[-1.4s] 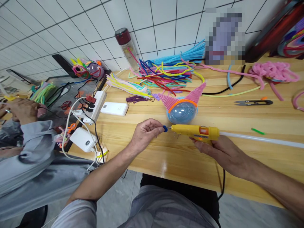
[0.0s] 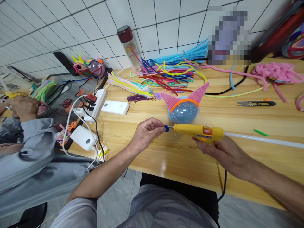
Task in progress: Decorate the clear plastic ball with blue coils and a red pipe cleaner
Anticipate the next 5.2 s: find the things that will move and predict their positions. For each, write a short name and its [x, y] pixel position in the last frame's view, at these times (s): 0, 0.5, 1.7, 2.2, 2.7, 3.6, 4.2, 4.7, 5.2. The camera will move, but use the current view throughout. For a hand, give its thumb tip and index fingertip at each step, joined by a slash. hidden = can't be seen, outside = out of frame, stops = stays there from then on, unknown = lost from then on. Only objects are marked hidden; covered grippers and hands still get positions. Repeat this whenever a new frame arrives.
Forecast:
yellow hot glue gun: [203, 132] [203, 132] [206, 131] [209, 130] [206, 130] [206, 131] [217, 131] [245, 118] [239, 111]
small dark blue pipe cleaner coil: [167, 128] [167, 128] [167, 128] [166, 127] [166, 128] [168, 129] [168, 129] [159, 125] [158, 122]
left hand: [169, 128]/[163, 128] [169, 128]/[163, 128] [168, 128]/[165, 129] [165, 127]/[164, 127] [166, 128]/[164, 128] [166, 129]/[165, 129] [167, 128]/[165, 129] [160, 125]/[157, 125] [156, 123]/[155, 123]
right hand: [195, 142]/[191, 144] [196, 142]/[190, 143] [197, 140]/[192, 142] [198, 138]/[195, 142] [196, 139]/[193, 143] [195, 140]/[191, 142] [206, 139]/[196, 139] [243, 124]/[234, 125] [231, 118]/[226, 118]

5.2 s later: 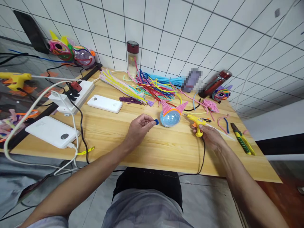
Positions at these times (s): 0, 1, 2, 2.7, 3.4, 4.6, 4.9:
yellow hot glue gun: [198, 123] [190, 127] [193, 125] stops
small dark blue pipe cleaner coil: [156, 122] [155, 120] [158, 115] stops
left hand: [156, 122]/[153, 123] [155, 118]/[151, 119] [154, 116]/[155, 115] [155, 115]/[155, 115] stops
right hand: [196, 124]/[193, 125] [181, 123]/[182, 119] [171, 122]/[182, 108] [168, 122]/[175, 110] stops

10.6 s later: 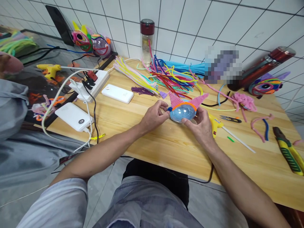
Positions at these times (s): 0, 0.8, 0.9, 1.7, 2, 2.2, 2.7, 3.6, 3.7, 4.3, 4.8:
small dark blue pipe cleaner coil: [170, 109] [180, 94] [187, 103] [222, 100] [220, 99] [217, 99] [206, 105] [190, 112] [191, 111] [195, 110] [187, 115]
clear plastic ball with pink ears and light blue back: [183, 112] [178, 100] [181, 103] [209, 101] [206, 102] [204, 102] [200, 105] [192, 108] stops
left hand: [169, 113]/[168, 108] [181, 115]/[169, 91] [185, 118]/[171, 90] [166, 91]/[161, 102] [165, 95]/[159, 104] [172, 101]/[165, 105] [174, 98]/[170, 98] [185, 107]/[182, 112] [182, 104]/[181, 109] [171, 96]/[172, 92] [181, 110]/[181, 113]
right hand: [181, 119]/[192, 106] [191, 108]/[185, 96] [195, 111]/[186, 95] [233, 112]/[210, 93] [228, 110]/[209, 96] [227, 110]/[206, 95] [218, 115]/[206, 95] [200, 118]/[196, 102] [200, 118]/[196, 103] [202, 116]/[198, 101] [196, 120]/[196, 102]

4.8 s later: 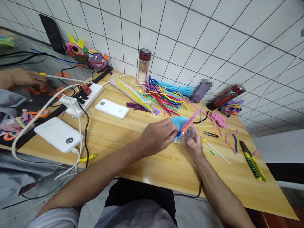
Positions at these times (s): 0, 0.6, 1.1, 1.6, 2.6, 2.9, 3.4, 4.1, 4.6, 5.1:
small dark blue pipe cleaner coil: [179, 134] [181, 131] [179, 130] [176, 130] [175, 130] [174, 131] [165, 128] stops
clear plastic ball with pink ears and light blue back: [182, 129] [181, 128] [180, 128] [179, 128] [178, 128] [177, 128] stops
left hand: [176, 132]/[176, 134] [168, 118]/[166, 116] [161, 117]/[158, 116] [160, 117]/[156, 115] [158, 114]/[157, 116] [156, 119]/[156, 118] [161, 113]/[157, 115] [158, 111]/[154, 113] [158, 115]/[155, 116] [158, 118]/[157, 116]
right hand: [187, 140]/[186, 123] [188, 137]/[186, 121] [188, 137]/[185, 122] [185, 137]/[184, 122] [184, 137]/[183, 122] [183, 137]/[183, 121] [172, 134]/[180, 122] stops

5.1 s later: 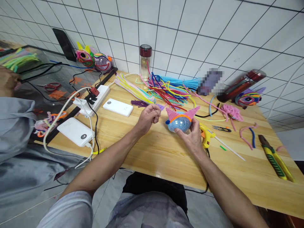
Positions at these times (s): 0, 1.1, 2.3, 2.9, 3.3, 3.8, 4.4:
small dark blue pipe cleaner coil: [168, 122] hidden [167, 121] [168, 120] [172, 115] [174, 112] [228, 99]
clear plastic ball with pink ears and light blue back: [180, 124] hidden [179, 122] [179, 123] [182, 118] [185, 116] [239, 108]
left hand: [160, 113]/[158, 111] [162, 110]/[158, 112] [160, 108]/[156, 107] [157, 115]/[158, 115] [163, 123]/[165, 124] [168, 120]/[168, 121] [153, 102]/[155, 101]

